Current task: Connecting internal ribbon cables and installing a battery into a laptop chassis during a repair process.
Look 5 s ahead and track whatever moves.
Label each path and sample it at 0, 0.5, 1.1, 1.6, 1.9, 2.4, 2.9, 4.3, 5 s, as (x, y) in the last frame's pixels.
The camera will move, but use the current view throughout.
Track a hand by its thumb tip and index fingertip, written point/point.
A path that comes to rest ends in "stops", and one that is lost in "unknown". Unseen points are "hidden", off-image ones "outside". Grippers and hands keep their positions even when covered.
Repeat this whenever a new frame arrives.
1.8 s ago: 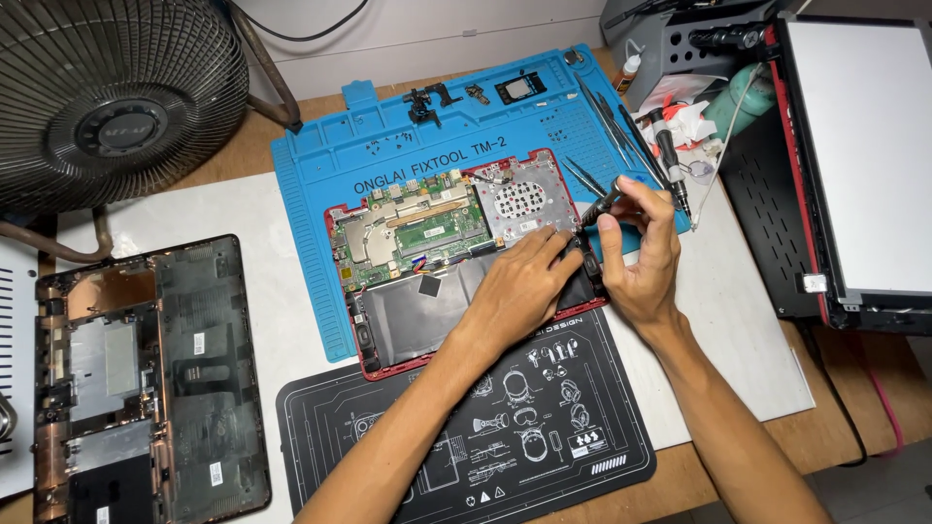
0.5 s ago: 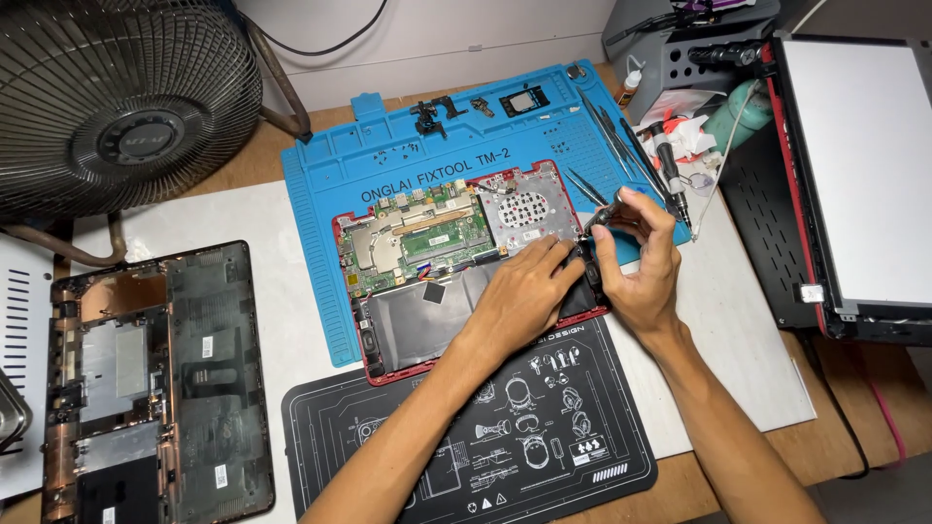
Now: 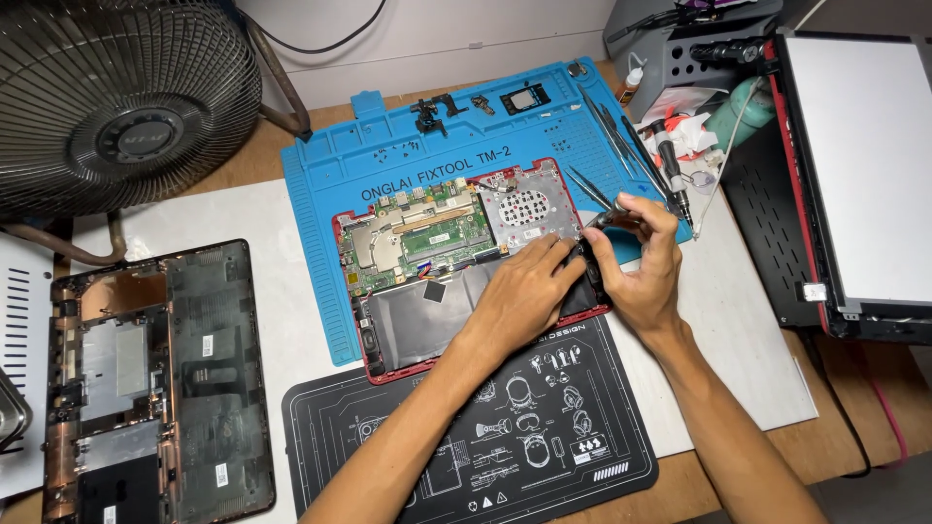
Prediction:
black precision screwdriver: (603, 221) (601, 216) (602, 214) (601, 221) (601, 222) (602, 219) (596, 210) (404, 171) (424, 159)
left hand: (562, 273)/(583, 262) (563, 272)/(583, 262) (563, 273)/(582, 263) (563, 271)/(582, 262) (563, 271)/(582, 262) (562, 271)/(581, 264) (553, 265)/(563, 261) (319, 178)/(320, 181) (382, 195)/(372, 179)
right hand: (593, 230)/(627, 194) (600, 224)/(630, 184) (599, 224)/(625, 180) (589, 228)/(628, 189) (587, 230)/(628, 192) (592, 229)/(629, 188) (581, 221)/(596, 196) (390, 185)/(395, 161) (416, 165)/(423, 145)

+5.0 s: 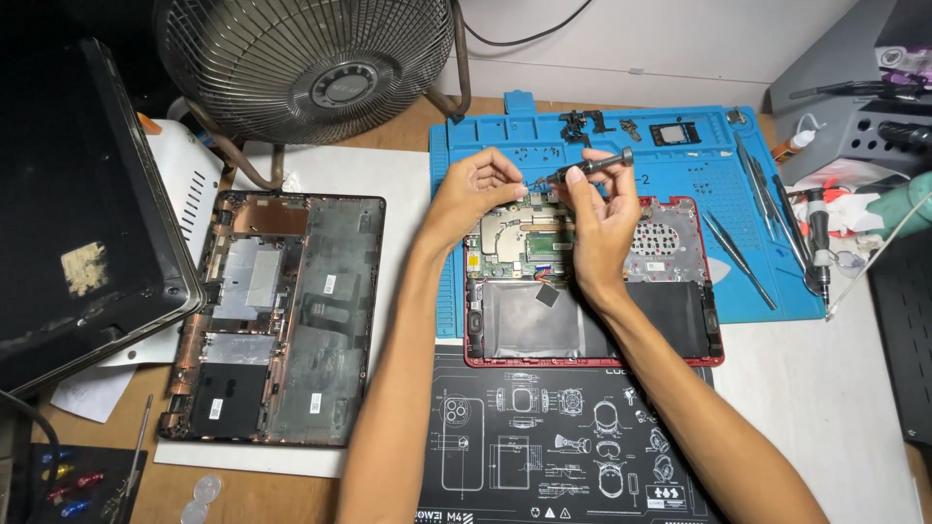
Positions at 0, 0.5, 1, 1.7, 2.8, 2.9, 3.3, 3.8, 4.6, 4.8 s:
black precision screwdriver: (587, 167) (584, 169) (585, 173) (539, 211) (487, 265) stops
left hand: (528, 190)/(523, 173) (528, 188)/(523, 173) (527, 189)/(522, 174) (499, 142)/(499, 151) (492, 150)/(493, 158) stops
right hand: (578, 171)/(588, 154) (573, 173)/(584, 154) (570, 173)/(586, 157) (521, 229)/(539, 186) (485, 280)/(496, 246) (482, 283)/(497, 249) (485, 282)/(495, 254) (486, 279)/(498, 248) (487, 277)/(489, 247) (483, 283)/(492, 253)

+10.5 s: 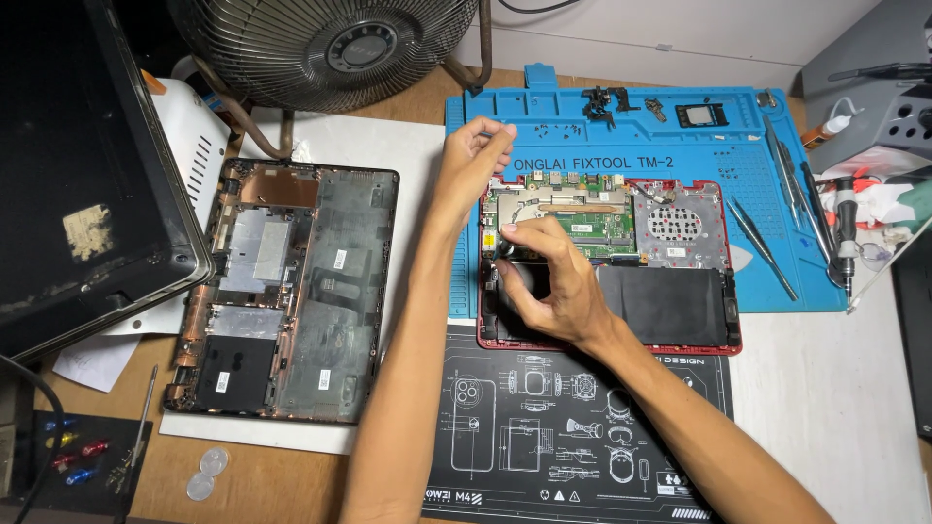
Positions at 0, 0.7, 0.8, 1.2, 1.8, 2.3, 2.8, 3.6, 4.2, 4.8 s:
black precision screwdriver: (505, 247) (505, 249) (505, 249) (505, 246) (505, 249) (506, 246) (510, 239) (510, 242) (554, 230) (610, 217)
left hand: (513, 129)/(513, 137) (513, 129)/(513, 138) (513, 129)/(513, 137) (514, 129)/(513, 136) (514, 129)/(513, 136) (515, 128)/(514, 136) (534, 139)/(529, 146) (538, 147)/(534, 147) (567, 155)/(559, 156) (582, 179)/(574, 172)
right hand: (502, 263)/(505, 231) (497, 263)/(503, 232) (497, 262)/(503, 231) (500, 263)/(504, 230) (495, 264)/(504, 232) (499, 262)/(509, 228) (502, 255)/(513, 220) (503, 257)/(514, 224) (557, 254)/(543, 203) (615, 245)/(598, 192)

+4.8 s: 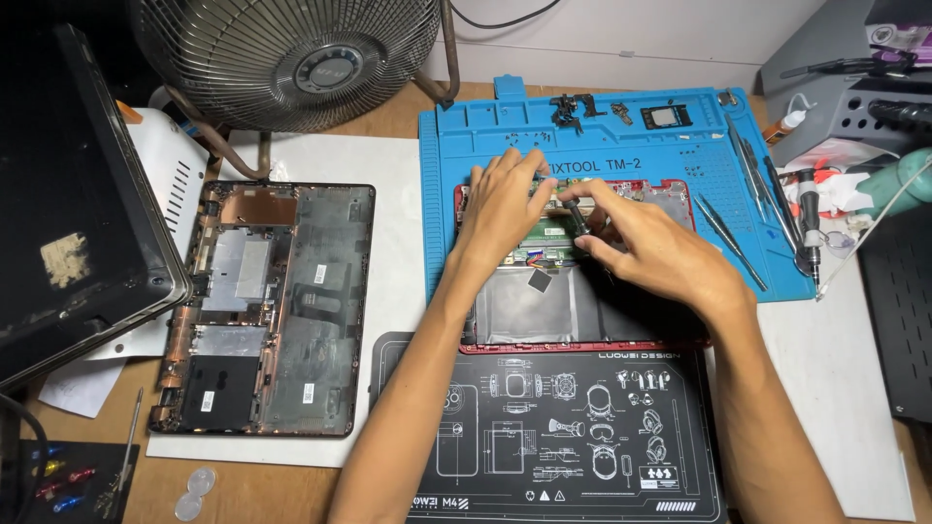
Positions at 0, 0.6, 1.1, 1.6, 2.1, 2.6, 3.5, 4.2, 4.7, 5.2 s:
black precision screwdriver: (577, 218) (579, 221) (589, 219) (601, 214) (602, 213) (630, 214) (746, 234) (745, 250) hidden hidden
left hand: (552, 183)/(545, 177) (552, 181)/(541, 190) (562, 188)/(552, 192) (581, 194)/(576, 197) (584, 199)/(582, 202) (599, 205)/(595, 196) (667, 272)/(662, 263) (648, 244)/(645, 238) (565, 186)/(556, 175) (509, 181)/(487, 176)
right hand: (583, 245)/(564, 196) (588, 249)/(570, 203) (595, 247)/(578, 202) (611, 246)/(594, 200) (612, 245)/(597, 202) (632, 227)/(613, 190) (743, 238)/(750, 229) (719, 215)/(734, 202) (670, 226)/(678, 211) (664, 226)/(684, 213)

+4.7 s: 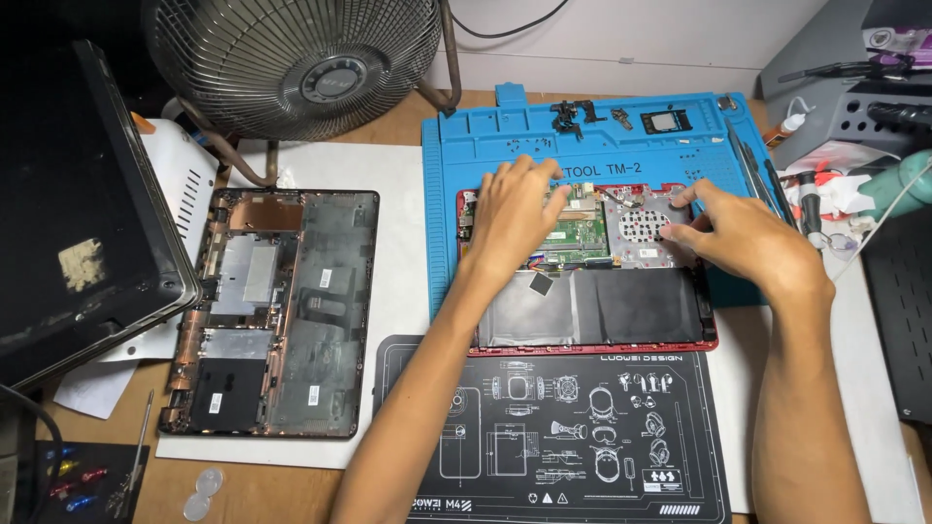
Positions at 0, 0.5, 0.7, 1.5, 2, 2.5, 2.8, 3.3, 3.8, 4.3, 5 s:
red laptop chassis with motherboard and battery: (582, 266) (582, 266) (582, 266) (583, 265) (583, 264) (579, 270) (572, 273) (558, 289) stops
left hand: (566, 190)/(557, 179) (511, 185)/(489, 180) (514, 186)/(492, 188) (508, 184)/(482, 185) (502, 179)/(481, 190) (506, 183)/(481, 198) (505, 192)/(475, 201) (489, 196)/(442, 202) (490, 196)/(447, 203) (491, 198)/(446, 202) (490, 192)/(456, 201)
right hand: (670, 229)/(678, 214) (664, 229)/(685, 216) (666, 222)/(690, 209) (670, 208)/(694, 207) (673, 201)/(702, 209) (669, 197)/(705, 203) (659, 201)/(710, 238) (640, 225)/(703, 256) (636, 242)/(689, 272) (634, 242)/(681, 266) (640, 239)/(678, 261)

